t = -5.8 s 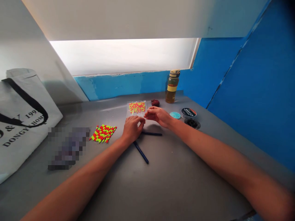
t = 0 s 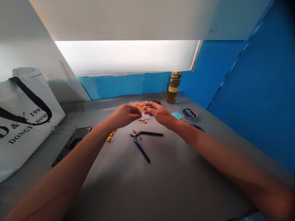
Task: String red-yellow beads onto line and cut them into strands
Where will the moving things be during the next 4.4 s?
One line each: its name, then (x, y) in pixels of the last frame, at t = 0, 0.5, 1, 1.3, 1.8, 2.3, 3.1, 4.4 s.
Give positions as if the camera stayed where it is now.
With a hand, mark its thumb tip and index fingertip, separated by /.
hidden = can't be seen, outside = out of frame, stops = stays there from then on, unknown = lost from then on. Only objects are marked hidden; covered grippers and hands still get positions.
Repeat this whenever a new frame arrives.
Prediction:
left hand: (141, 116)/(142, 118) (144, 117)/(144, 119) (143, 116)/(145, 116) (145, 134)/(151, 131) (143, 139)/(153, 144) (141, 120)/(144, 120) (140, 121)/(140, 122) (140, 116)/(140, 115)
right hand: (147, 108)/(144, 106) (142, 113)/(147, 120) (147, 118)/(149, 123) (153, 111)/(154, 116) (151, 117)/(149, 120) (151, 118)/(150, 121) (150, 118)/(149, 122) (146, 124)/(146, 126)

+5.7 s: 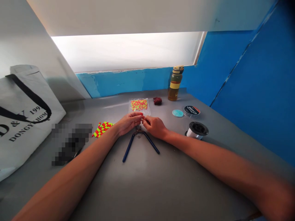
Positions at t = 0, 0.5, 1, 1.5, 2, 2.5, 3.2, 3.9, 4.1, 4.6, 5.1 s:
red-yellow bead: (142, 118) (143, 121) (140, 123) (141, 123) (140, 124) (139, 125) stops
left hand: (142, 117)/(142, 115) (142, 124)/(143, 123) (141, 126)/(142, 122) (142, 126)/(142, 121) (141, 128)/(143, 124) (141, 130)/(143, 127) (139, 131)/(143, 127) (140, 129)/(144, 125) (140, 129)/(144, 126) (139, 130)/(142, 128) (139, 132)/(142, 128)
right hand: (144, 121)/(144, 125) (146, 123)/(144, 120) (140, 126)/(141, 123) (141, 123)/(141, 123) (140, 126)/(141, 126) (141, 127)/(141, 127) (140, 129)/(140, 129) (140, 128)/(141, 128) (140, 128)/(141, 128) (140, 129)/(141, 129) (140, 130)/(141, 132)

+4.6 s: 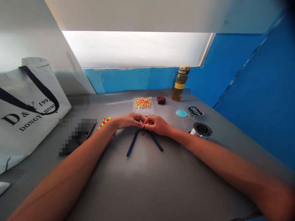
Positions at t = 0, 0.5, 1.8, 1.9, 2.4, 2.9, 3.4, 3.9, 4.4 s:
blue-handled cutting pliers: (144, 135) (144, 135) (144, 135) (144, 135) (144, 135) (144, 135) (144, 135) (150, 108) (157, 107)
red-yellow bead: (144, 124) (144, 125) (149, 114) (149, 114) (147, 114) (144, 115) (143, 115) (143, 116) (144, 122)
left hand: (143, 127)/(146, 125) (143, 129)/(146, 126) (150, 114)/(148, 114) (150, 115)/(148, 115) (148, 111)/(147, 112) (145, 111)/(144, 112) (145, 112)/(143, 113) (145, 115)/(144, 115) (145, 123)/(144, 124)
right hand: (144, 126)/(145, 127) (143, 127)/(145, 129) (149, 115)/(148, 115) (149, 116)/(148, 115) (149, 116)/(147, 117) (148, 120)/(147, 120) (150, 135)/(155, 136) (151, 107)/(156, 107) (158, 108)/(157, 103)

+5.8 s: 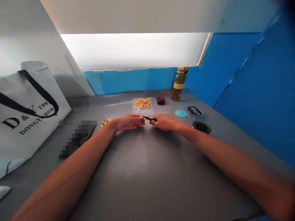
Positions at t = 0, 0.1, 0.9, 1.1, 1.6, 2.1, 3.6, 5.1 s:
red-yellow bead: hidden hidden hidden hidden hidden (147, 118) (147, 118) (142, 114)
left hand: (143, 120)/(143, 120) (143, 120)/(143, 121) (143, 120)/(143, 121) (144, 123)/(144, 124) (145, 126)/(148, 123) (146, 130)/(149, 127) (146, 120)/(147, 119) (142, 113)/(143, 111)

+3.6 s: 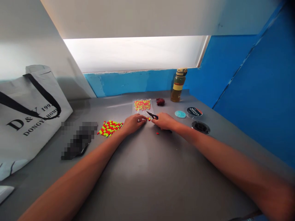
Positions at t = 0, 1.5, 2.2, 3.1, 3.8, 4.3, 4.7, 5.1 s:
red-yellow bead: (147, 119) (142, 115) (142, 115) (142, 115) (143, 115) (144, 116) stops
left hand: (146, 121)/(147, 120) (142, 114)/(143, 112) (142, 114)/(143, 112) (142, 114)/(144, 112) (142, 112)/(144, 114) (143, 113)/(145, 115) stops

